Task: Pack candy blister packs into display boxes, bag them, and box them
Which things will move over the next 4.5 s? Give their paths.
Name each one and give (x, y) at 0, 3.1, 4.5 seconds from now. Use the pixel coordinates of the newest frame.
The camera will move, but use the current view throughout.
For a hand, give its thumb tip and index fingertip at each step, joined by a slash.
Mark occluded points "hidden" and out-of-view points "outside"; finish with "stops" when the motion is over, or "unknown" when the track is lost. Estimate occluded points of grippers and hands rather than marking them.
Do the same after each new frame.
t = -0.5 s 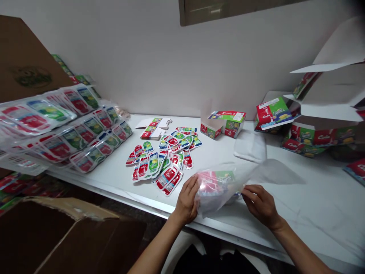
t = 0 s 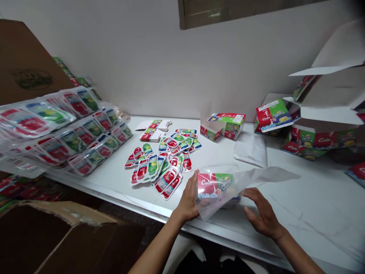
Cola candy display box in clear plastic bag: (217, 187) (212, 179) (212, 185)
right hand: (245, 206)/(241, 195) (222, 197)/(223, 190) (195, 226)/(192, 224)

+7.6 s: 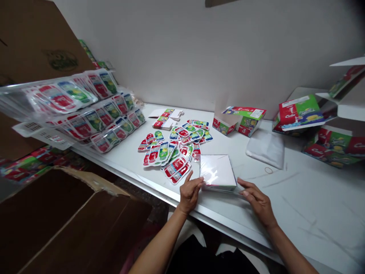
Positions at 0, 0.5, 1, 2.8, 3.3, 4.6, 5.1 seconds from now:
Cola candy display box in clear plastic bag: (217, 173) (216, 175) (216, 174) (139, 204) outside (114, 205) hidden
left hand: (200, 185)/(204, 181) (198, 180)/(200, 175) (197, 176)/(197, 184) (53, 249)/(119, 201) outside (105, 213)/(107, 204) unknown
right hand: (244, 192)/(240, 196) (243, 186)/(241, 195) (238, 182)/(241, 192) (164, 188)/(162, 176) (81, 214)/(93, 199) (96, 212)/(109, 191) (223, 140)/(223, 137)

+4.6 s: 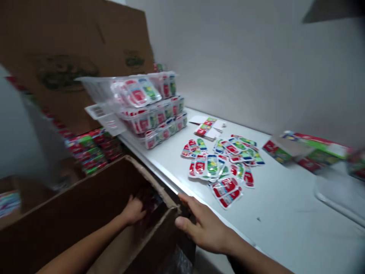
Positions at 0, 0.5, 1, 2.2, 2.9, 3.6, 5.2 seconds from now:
empty open display box with white lid: (283, 149) (283, 149) (292, 151) (329, 201) stops
stack of red and green candy blister packs: hidden hidden hidden (278, 207) (271, 231) (273, 223) (273, 231)
right hand: (179, 222)/(179, 195) (300, 169)/(296, 165) (294, 178)/(289, 178) (301, 218)/(282, 204) (280, 213)/(272, 219) (288, 222)/(273, 218) (240, 192)/(233, 189)

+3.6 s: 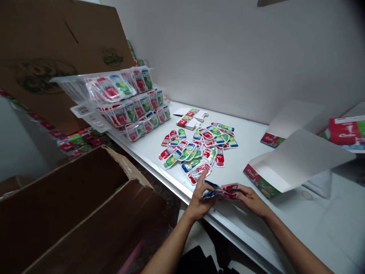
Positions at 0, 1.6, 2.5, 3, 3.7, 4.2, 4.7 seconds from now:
right hand: (232, 190)/(223, 188) (204, 172)/(198, 170) (225, 177)/(216, 177) (225, 171)/(224, 172) (229, 176)/(221, 181) (212, 168)/(207, 167) (231, 183)/(225, 183)

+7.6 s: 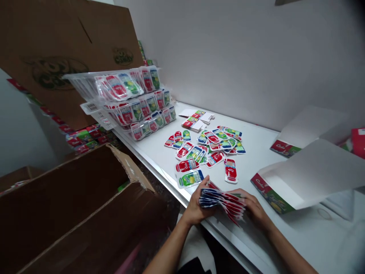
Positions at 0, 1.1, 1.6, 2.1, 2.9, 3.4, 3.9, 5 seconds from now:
stack of red and green candy blister packs: (222, 202) (218, 202) (216, 195) (219, 204) (217, 200) (218, 205) (219, 205) (217, 201)
right hand: (238, 196)/(227, 194) (222, 181)/(220, 183) (230, 189)/(223, 189) (229, 179)/(218, 190) (233, 185)/(225, 194) (212, 175)/(208, 174) (199, 161)/(194, 161) (203, 172)/(199, 173)

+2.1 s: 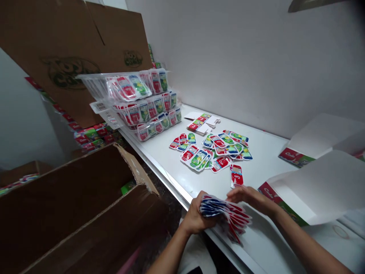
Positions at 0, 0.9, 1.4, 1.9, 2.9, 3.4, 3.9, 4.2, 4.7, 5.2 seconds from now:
left hand: (216, 220)/(212, 203) (219, 221)/(212, 194) (217, 227)/(215, 200) (216, 224)/(211, 203) (216, 221)/(211, 201) (218, 223)/(211, 198) (218, 223)/(202, 185) (214, 221)/(209, 199) (215, 221)/(211, 199) (217, 226)/(212, 197)
right hand: (237, 187)/(225, 197) (241, 193)/(232, 201) (219, 180)/(214, 180) (204, 165)/(199, 165) (208, 177)/(204, 177) (212, 176)/(210, 179) (220, 200)/(220, 202) (212, 176)/(204, 170) (230, 191)/(220, 194) (216, 172)/(210, 169)

